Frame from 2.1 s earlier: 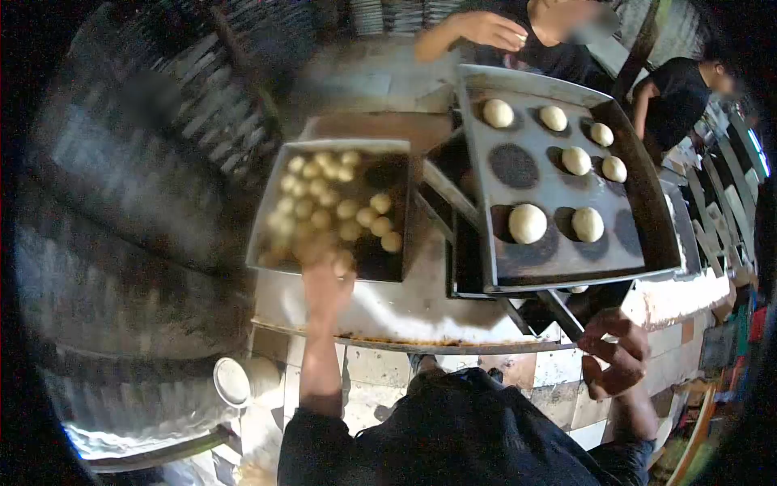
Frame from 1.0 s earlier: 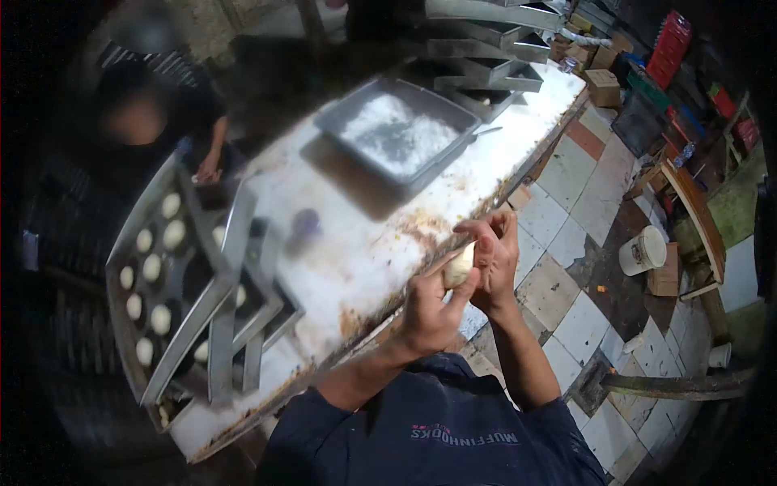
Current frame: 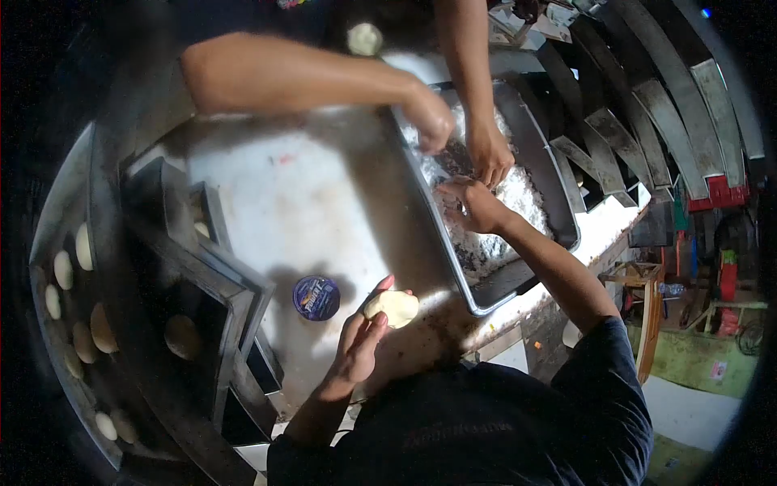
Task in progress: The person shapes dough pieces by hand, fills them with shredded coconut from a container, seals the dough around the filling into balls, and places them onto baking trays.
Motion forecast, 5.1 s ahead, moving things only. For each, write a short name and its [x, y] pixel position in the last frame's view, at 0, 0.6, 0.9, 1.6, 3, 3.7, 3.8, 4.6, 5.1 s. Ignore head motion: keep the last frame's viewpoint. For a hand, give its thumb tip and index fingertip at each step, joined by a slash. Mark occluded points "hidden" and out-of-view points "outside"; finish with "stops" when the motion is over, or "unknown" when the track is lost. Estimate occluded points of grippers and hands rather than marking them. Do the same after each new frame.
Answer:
pale dough ball: [391, 309] [387, 295] [405, 256] [465, 293] outside outside [224, 485] [161, 426] [161, 426]
left hand: [382, 310]/[387, 276] [381, 303]/[387, 264] [414, 269]/[416, 233] [507, 351]/[507, 304] outside outside outside [153, 482]/[147, 473] [114, 359]/[107, 354]
right hand: [449, 208]/[435, 185] [460, 211]/[452, 202] [473, 201]/[467, 191] [555, 356]/[558, 326] outside unknown

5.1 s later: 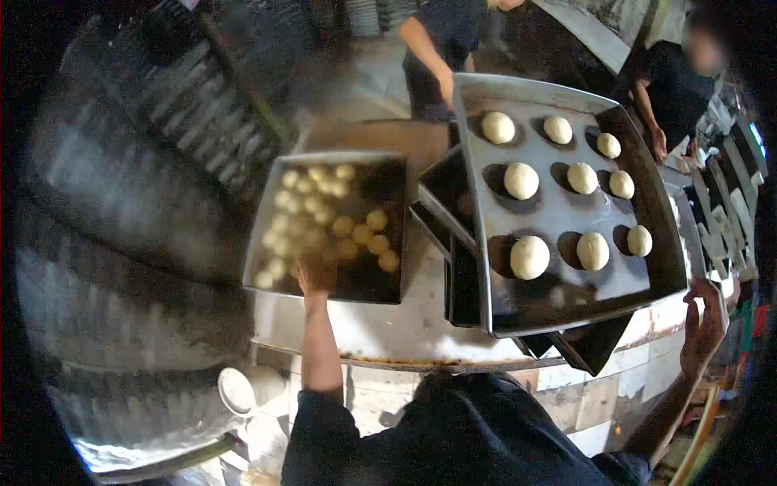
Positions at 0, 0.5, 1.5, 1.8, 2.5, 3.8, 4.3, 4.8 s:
pale dough ball: [303, 266] [172, 326] [432, 475] [452, 478] hidden hidden hidden hidden
left hand: [318, 254]/[303, 246] [196, 332]/[207, 326] [463, 457]/[458, 451] [459, 450]/[456, 447] [445, 457]/[445, 455] [444, 424]/[442, 422] [429, 476]/[425, 463] [422, 435]/[425, 430]
right hand: [691, 296]/[695, 281] [707, 253]/[705, 248] [665, 229]/[663, 230] [703, 215]/[703, 209] [721, 301]/[719, 292] [722, 335]/[723, 325] [716, 351]/[716, 337] unknown

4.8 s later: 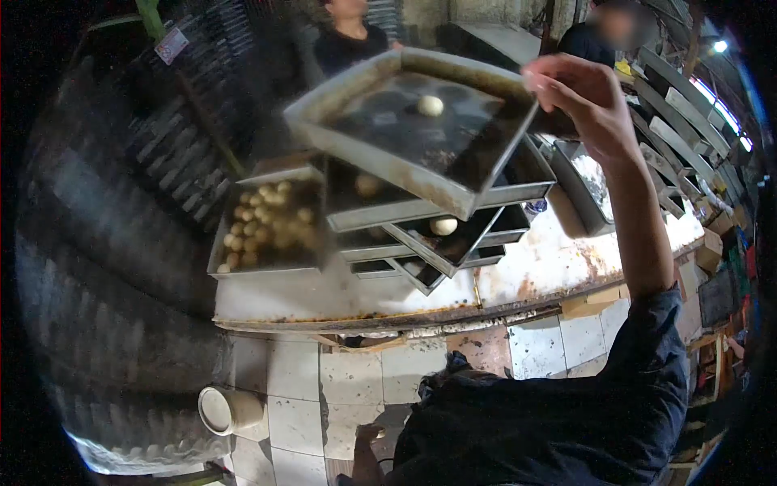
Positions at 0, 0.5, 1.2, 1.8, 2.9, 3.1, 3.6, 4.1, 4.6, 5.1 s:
pale dough ball: hidden hidden [632, 311] [645, 248] [600, 196] [602, 198] [611, 212] [645, 281] [599, 362] [448, 426]
left hand: [382, 426]/[385, 421] [371, 419]/[371, 415] [653, 320]/[636, 290] [659, 238]/[658, 239] [603, 187]/[596, 188] [603, 187]/[600, 187] [620, 199]/[615, 195] [665, 287]/[646, 257] [614, 358]/[621, 338] [493, 432]/[434, 421]
right hand: [536, 81]/[524, 71] [467, 94]/[452, 88] [642, 322]/[653, 297] [667, 229]/[655, 229] [611, 191]/[608, 189] [620, 187]/[615, 180] [637, 210]/[632, 202] [670, 281]/[674, 273] [626, 373]/[638, 344] [481, 433]/[480, 423]

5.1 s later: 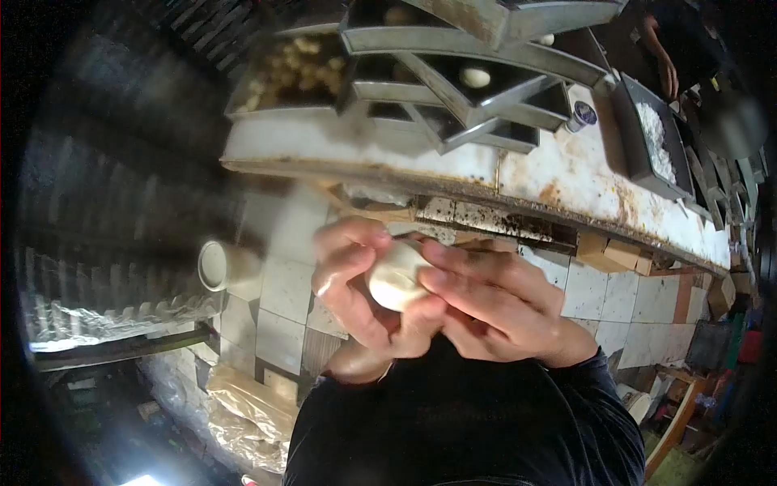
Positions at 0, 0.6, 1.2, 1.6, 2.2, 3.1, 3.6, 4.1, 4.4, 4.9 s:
pale dough ball: [398, 276] [511, 110] outside stops
pale dough ball: hidden hidden hidden [293, 107] [607, 191] [707, 194] [651, 139] [628, 124] stops
left hand: [452, 302]/[371, 242] [517, 101]/[503, 90] [354, 66]/[348, 54] [312, 87]/[305, 87] [593, 230]/[606, 131] [706, 194]/[704, 178] [647, 136]/[650, 145] [629, 117]/[622, 118] stops
right hand: [435, 297]/[434, 270] [489, 87]/[476, 45] outside outside [596, 206]/[611, 173] [708, 190]/[707, 186] [664, 130]/[651, 131] [637, 147]/[635, 139] [638, 152]/[634, 143] [641, 157]/[638, 147]

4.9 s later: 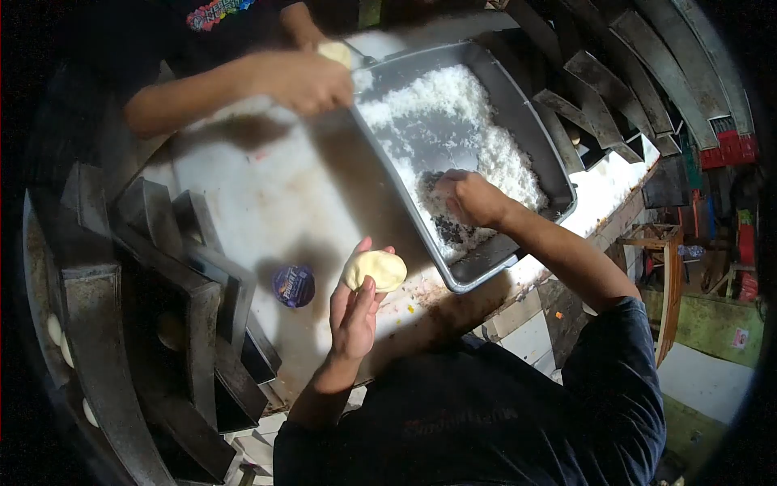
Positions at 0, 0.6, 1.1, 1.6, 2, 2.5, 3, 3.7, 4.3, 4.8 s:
pale dough ball: [375, 271] [412, 235] [449, 215] [521, 278] [513, 469] outside outside outside [144, 473] [132, 460]
left hand: [368, 274]/[364, 238] [408, 237]/[409, 207] [459, 216]/[455, 189] [530, 303]/[519, 261] [510, 481]/[525, 449] outside outside outside outside [147, 391]/[145, 386]
right hand: [450, 199]/[440, 182] [466, 194]/[462, 179] [478, 275]/[477, 220] [541, 308]/[545, 290] [543, 475]/[553, 470] outside outside outside outside/[129, 467] unknown

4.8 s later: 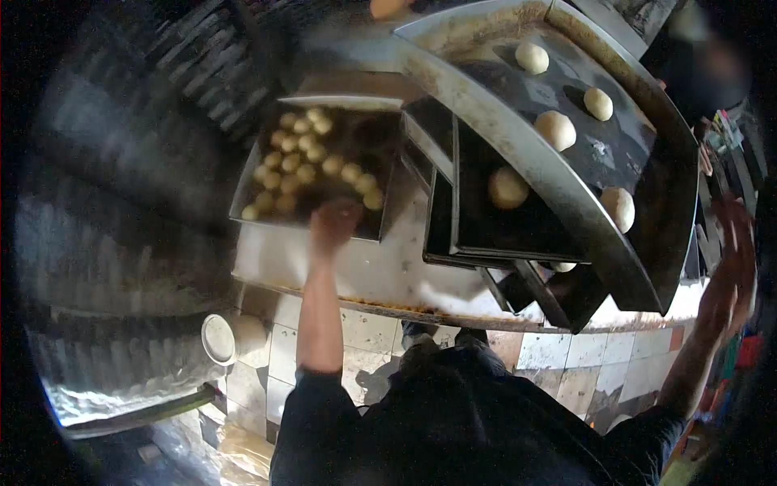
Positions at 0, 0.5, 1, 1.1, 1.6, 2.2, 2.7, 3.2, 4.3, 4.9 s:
pale dough ball: [340, 211] [450, 312] [669, 426] [674, 430] [698, 323] [666, 252] [663, 240] [682, 239] [701, 403] hidden
left hand: [359, 213]/[355, 206] [465, 325]/[451, 308] [664, 433]/[678, 411] [666, 442]/[685, 408] [697, 322]/[695, 325] [669, 250]/[661, 243] [666, 236]/[657, 229] [683, 238]/[680, 234] [696, 399]/[697, 389] [657, 467]/[671, 452]
right hand: [718, 273]/[711, 225] [615, 403]/[608, 361] [662, 435]/[682, 414] [677, 435]/[683, 419] [713, 320]/[705, 308] [657, 262]/[658, 255] [656, 262]/[653, 252] [688, 252]/[690, 239] [698, 421]/[701, 421] [657, 480]/[662, 477]

